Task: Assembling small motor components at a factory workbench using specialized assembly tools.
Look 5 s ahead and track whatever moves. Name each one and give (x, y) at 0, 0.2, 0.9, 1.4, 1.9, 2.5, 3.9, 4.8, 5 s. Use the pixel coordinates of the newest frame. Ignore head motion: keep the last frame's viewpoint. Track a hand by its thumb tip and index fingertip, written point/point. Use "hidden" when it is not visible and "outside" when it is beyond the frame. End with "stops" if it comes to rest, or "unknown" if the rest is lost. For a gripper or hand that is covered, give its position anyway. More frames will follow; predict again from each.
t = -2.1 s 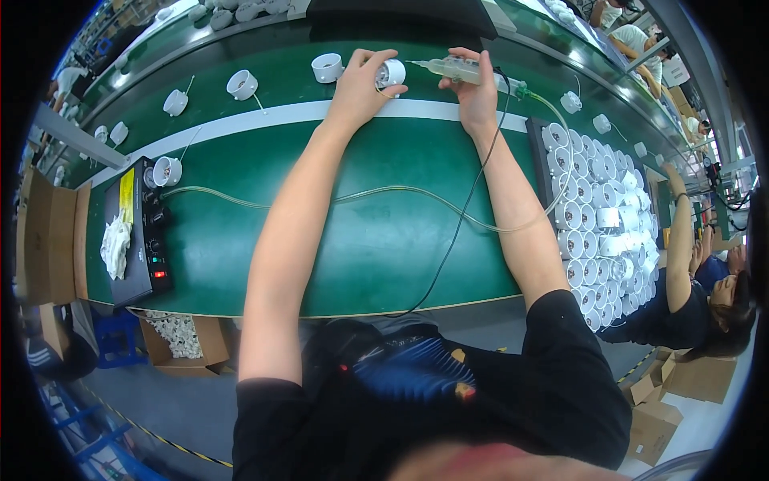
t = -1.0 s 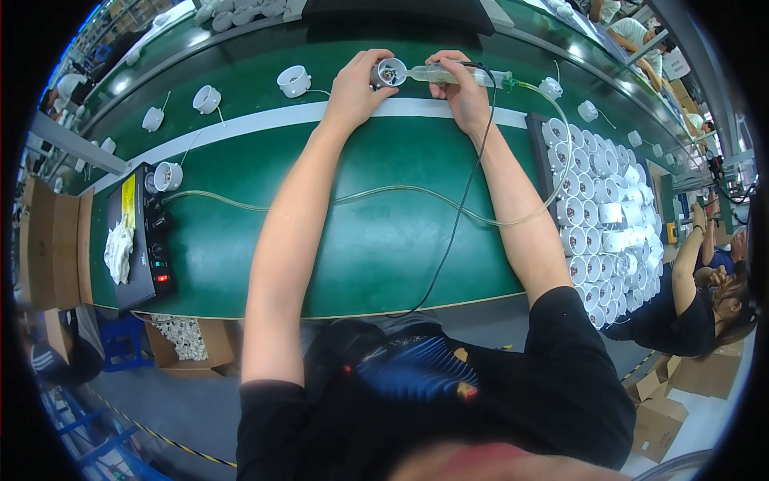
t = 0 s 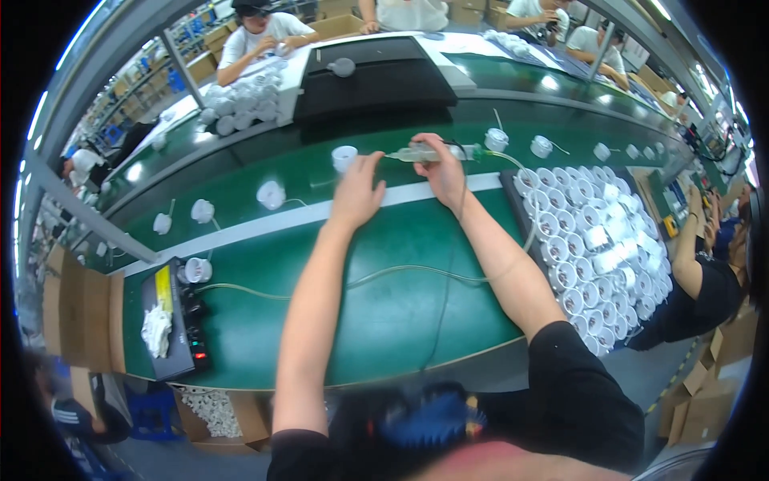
glue syringe with tube: (428, 153) (430, 153) (417, 157) (412, 160) (410, 162) stops
left hand: (378, 184)/(379, 156) (380, 184)/(380, 148) (382, 184)/(392, 145) stops
right hand: (426, 135)/(413, 139) (427, 135)/(416, 137) (408, 146)/(401, 148) (403, 148)/(398, 149) (400, 151)/(395, 149) (400, 155)/(395, 147) (394, 158)/(391, 149) stops

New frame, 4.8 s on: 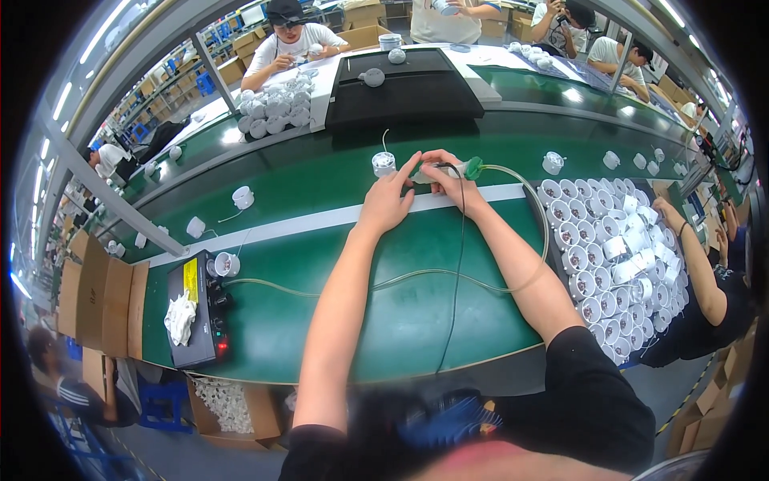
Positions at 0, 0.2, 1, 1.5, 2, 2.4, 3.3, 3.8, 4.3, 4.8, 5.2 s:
glue syringe with tube: (435, 173) (436, 174) (457, 158) (446, 166) (435, 171) (432, 173) (442, 168) stops
white round motor housing: (383, 164) (383, 164) (372, 174) (382, 177) (391, 181) (392, 182) (326, 198) (273, 214) stops
white round motor housing: (404, 170) (404, 170) (404, 170) (404, 170) (404, 170) (404, 170) (404, 170) (366, 174) (386, 177) (391, 182) (392, 180)
left hand: (410, 193)/(419, 154) (411, 194)/(419, 155) (378, 184)/(367, 159) (389, 187)/(377, 160) (399, 194)/(389, 162) (400, 197)/(392, 172) (363, 176)/(369, 155) (374, 181)/(359, 156) (394, 189)/(383, 162) (394, 193)/(390, 164) (398, 191)/(392, 162)
right hand: (423, 168)/(421, 160) (423, 168)/(421, 161) (463, 143)/(451, 142) (447, 150)/(435, 150) (429, 159)/(422, 160) (425, 164)/(419, 165) (438, 154)/(431, 154) (440, 155)/(432, 155) (442, 152)/(433, 153) (439, 155)/(431, 157) (436, 155)/(429, 158)

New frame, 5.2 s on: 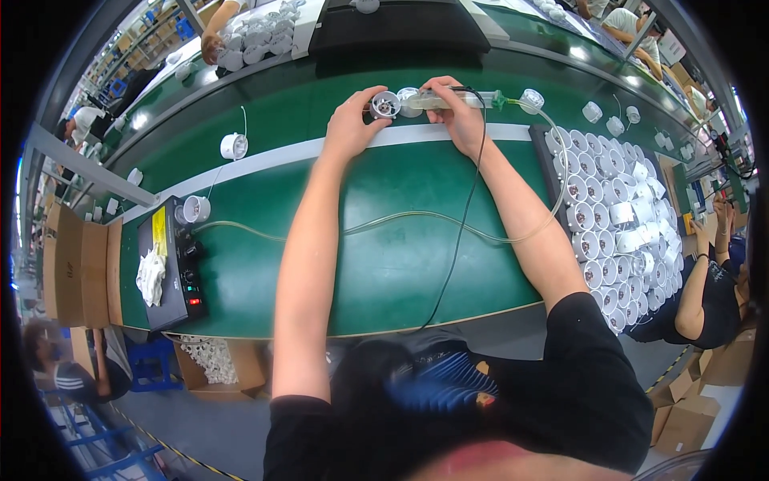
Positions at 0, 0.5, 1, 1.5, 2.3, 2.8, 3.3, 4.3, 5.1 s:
glue syringe with tube: (442, 100) (439, 103) (450, 95) (453, 96) (439, 98) (442, 103) (441, 104) (462, 92) (456, 92)
white round motor housing: (384, 106) (384, 108) (340, 96) (194, 150) stops
white round motor housing: (410, 102) (410, 102) (410, 102) (377, 103) (373, 110) (371, 123) (362, 112) (264, 131) (264, 131)
white round motor housing: (531, 101) (531, 101) (531, 101) (531, 101) (531, 101) (531, 101) (531, 101) (369, 111) (359, 114)
left hand: (388, 122)/(384, 90) (389, 124)/(385, 90) (355, 101)/(354, 72) (382, 115)/(377, 82) (386, 116)/(370, 90) (392, 125)/(389, 93) (390, 119)/(389, 88) (390, 119)/(397, 88) (393, 112)/(382, 84)
right hand: (436, 85)/(427, 87) (424, 92)/(418, 93) (453, 78)/(440, 79) (461, 77)/(446, 77) (447, 79)/(434, 79) (440, 89)/(429, 91) (435, 86)/(429, 88) (471, 77)/(460, 76) (462, 76)/(449, 77)

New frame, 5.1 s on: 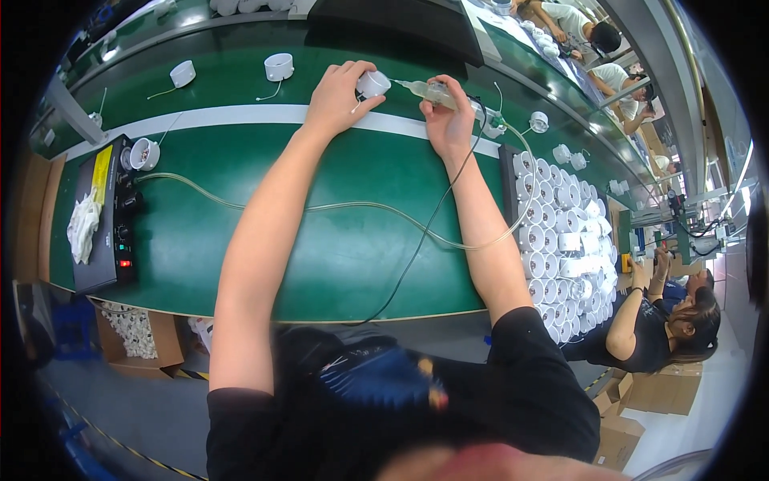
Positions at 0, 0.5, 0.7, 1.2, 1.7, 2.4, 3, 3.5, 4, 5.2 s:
white round motor housing: (374, 85) (375, 91) (376, 93) (371, 92) (329, 66) (212, 74) stops
white round motor housing: (525, 130) (525, 130) (525, 130) (525, 130) (525, 130) (373, 73) (347, 79) (373, 91) (372, 91) (293, 73)
white round motor housing: (493, 124) (493, 124) (493, 124) (493, 124) (493, 124) (493, 124) (493, 124) (493, 124) (493, 124) (364, 89)
left hand: (372, 98)/(371, 68) (369, 101)/(377, 73) (369, 103)/(377, 75) (371, 103)/(377, 74) (350, 82)/(353, 57) (369, 100)/(379, 71) (347, 90)/(346, 61) (371, 106)/(373, 74) (371, 106)/(373, 76) (370, 99)/(367, 63)
right hand: (454, 82)/(440, 79) (434, 82)/(424, 82) (426, 84)/(419, 83) (427, 84)/(419, 84) (435, 83)/(423, 82) (462, 85)/(448, 81) (448, 83)/(435, 80) (431, 83)/(425, 81) (418, 84)/(415, 82) (449, 83)/(437, 80)

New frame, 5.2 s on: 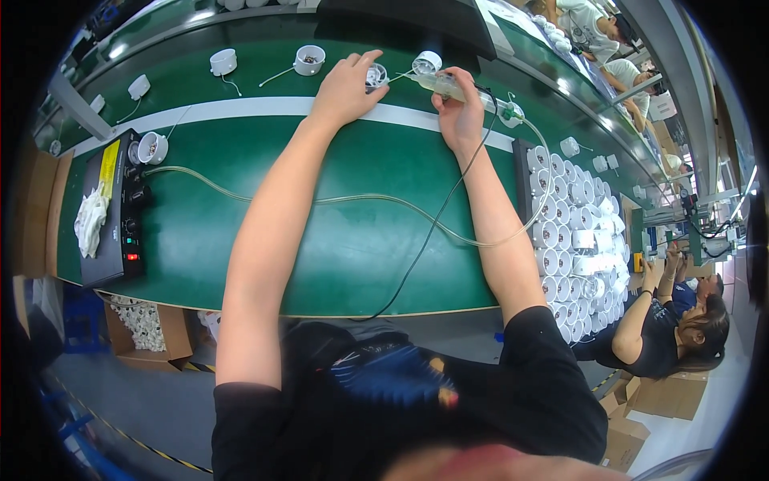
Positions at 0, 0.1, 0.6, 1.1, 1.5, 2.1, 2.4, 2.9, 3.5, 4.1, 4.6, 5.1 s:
white round motor housing: (375, 76) (377, 70) (375, 77) (379, 76) (358, 57) (226, 51) stops
white round motor housing: (427, 64) (427, 64) (427, 64) (427, 64) (427, 64) (352, 45) (349, 57) (379, 73) (374, 76) (604, 191) hidden hidden
white round motor housing: (397, 87) (397, 87) (397, 87) (397, 87) (397, 87) (397, 87) (397, 87) (397, 87) (397, 87) (397, 87) (397, 87) (350, 67)
white round motor housing: (511, 114) (511, 114) (511, 114) (511, 114) (511, 114) (511, 114) (511, 114) (511, 114) (511, 114) (511, 114) (511, 114) (392, 56)
left hand: (381, 88)/(377, 51) (383, 83)/(374, 47) (377, 91)/(378, 57) (380, 97)/(384, 63) (353, 73)/(356, 45) (357, 68)/(341, 41) (358, 72)/(343, 46) (375, 97)/(388, 62) (376, 97)/(383, 60) (525, 173)/(552, 146) (479, 105)/(493, 85) (361, 62)/(355, 41)

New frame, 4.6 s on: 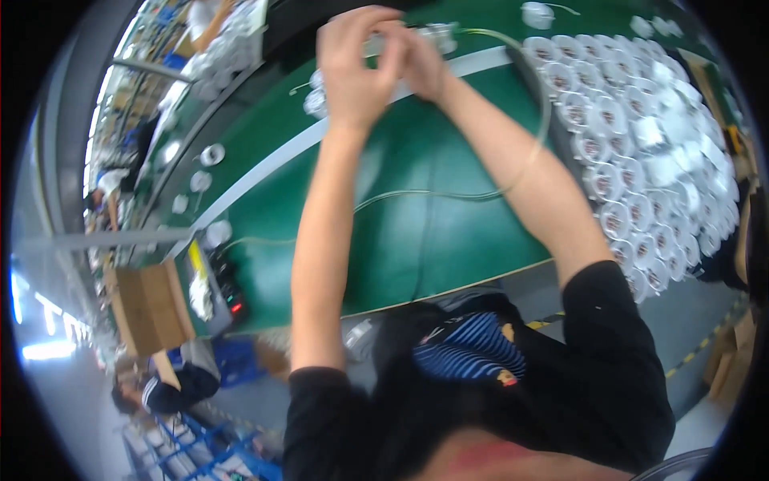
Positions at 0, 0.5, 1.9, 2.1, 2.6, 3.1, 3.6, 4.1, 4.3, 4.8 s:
glue syringe with tube: (402, 38) (384, 51) (369, 63) (363, 73) (357, 83) (358, 81) (375, 54) (362, 70) stops
white round motor housing: (317, 105) (299, 101) (306, 119) (307, 120) (303, 117) (301, 115) (239, 156) stops
white round motor housing: (320, 81) (303, 81) (302, 92) (299, 92) (290, 94) (286, 97) (224, 135) stops
white round motor housing: (442, 38) (442, 38) (442, 38) (442, 38) (442, 38) (442, 38) (306, 99) (299, 102) stops
left hand: (407, 52)/(396, 25) (310, 85)/(296, 71) (291, 89)/(321, 84) (290, 89)/(318, 83) (284, 90)/(311, 82) (285, 89)/(309, 81) (319, 97)/(305, 74) (289, 91)/(314, 81) stops
right hand: (390, 35)/(376, 34) (380, 32)/(365, 33) (357, 47)/(351, 52) (349, 57)/(343, 64) (340, 75)/(335, 77) (339, 75)/(335, 77) (368, 36)/(360, 41) (356, 53)/(346, 59) (346, 56)/(342, 63) (350, 54)/(346, 60)

